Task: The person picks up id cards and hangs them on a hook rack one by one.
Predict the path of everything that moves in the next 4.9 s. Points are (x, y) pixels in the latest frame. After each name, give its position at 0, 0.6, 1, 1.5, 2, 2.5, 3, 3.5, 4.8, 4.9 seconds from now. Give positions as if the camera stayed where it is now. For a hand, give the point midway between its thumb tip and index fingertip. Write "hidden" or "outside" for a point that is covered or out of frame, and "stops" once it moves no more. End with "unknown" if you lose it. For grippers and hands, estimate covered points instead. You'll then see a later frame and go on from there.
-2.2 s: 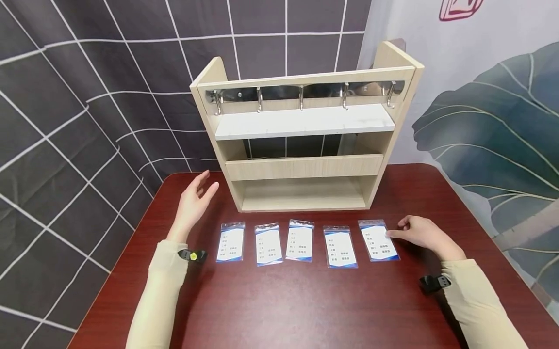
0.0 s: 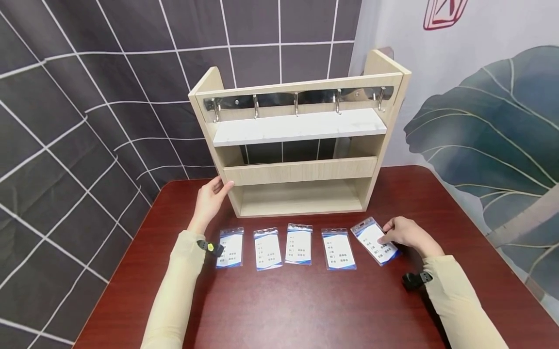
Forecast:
blue and white ID card in clear sleeve: (376, 241) (375, 241) (376, 239) (378, 231) (378, 221) (375, 208) (365, 193) (342, 171) (280, 161) (276, 162)
right hand: (389, 239) (388, 238) (389, 237) (392, 227) (392, 217) (391, 205) (383, 189) (358, 170) (296, 149) (290, 147)

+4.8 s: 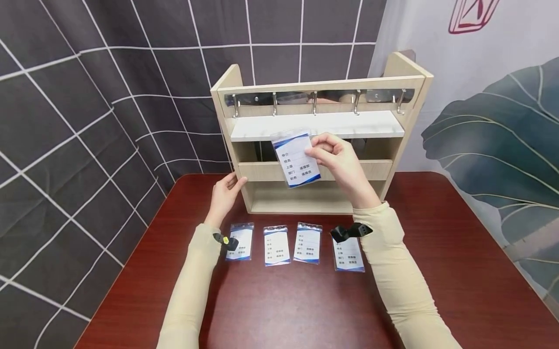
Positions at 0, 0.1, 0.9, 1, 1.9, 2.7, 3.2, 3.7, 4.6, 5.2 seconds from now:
blue and white ID card in clear sleeve: (296, 159) (292, 159) (263, 159) (262, 158) (242, 146) (237, 140) stops
right hand: (313, 148) (307, 146) (274, 142) (270, 141) (252, 129) (247, 124) (246, 120) stops

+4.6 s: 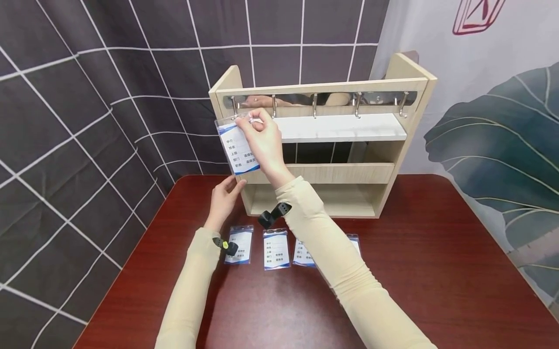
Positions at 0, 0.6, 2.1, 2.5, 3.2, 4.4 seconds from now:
right hand: (243, 119) (243, 120) (246, 121) (246, 126) (250, 129) (266, 145)

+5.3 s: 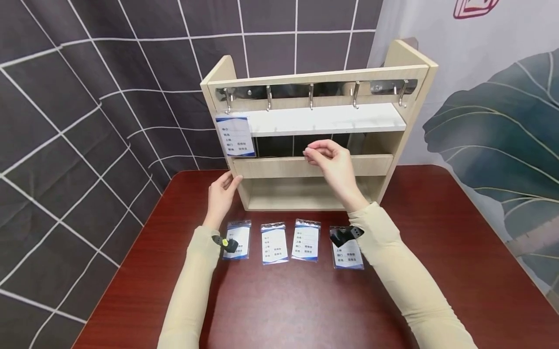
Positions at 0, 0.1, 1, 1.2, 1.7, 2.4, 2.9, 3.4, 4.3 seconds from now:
right hand: (311, 148) (321, 149) (368, 172) (368, 187) (366, 210) (356, 228) (357, 234) stops

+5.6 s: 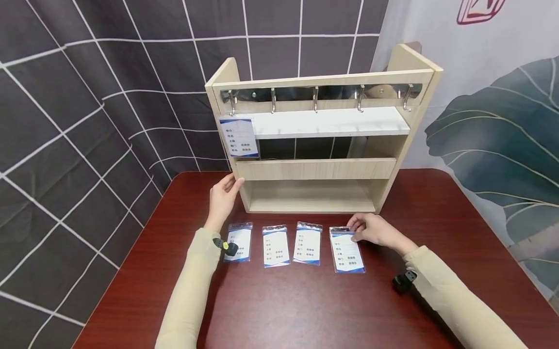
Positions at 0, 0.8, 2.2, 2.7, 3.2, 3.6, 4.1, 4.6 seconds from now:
blue and white ID card in clear sleeve: (347, 250) (341, 238) (329, 185) (307, 165) (285, 146) (274, 137) (272, 138) (271, 141)
right hand: (355, 235) (352, 220) (344, 166) (320, 141) (298, 120) (287, 113) (284, 110) (283, 108)

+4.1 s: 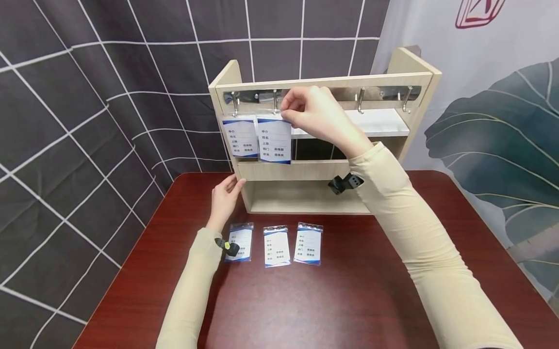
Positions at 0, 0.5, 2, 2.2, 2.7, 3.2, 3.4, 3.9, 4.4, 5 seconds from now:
right hand: (286, 111) (285, 109) (286, 110) (287, 110) (287, 111) (286, 112) (287, 110) (286, 109) (293, 100) (319, 98)

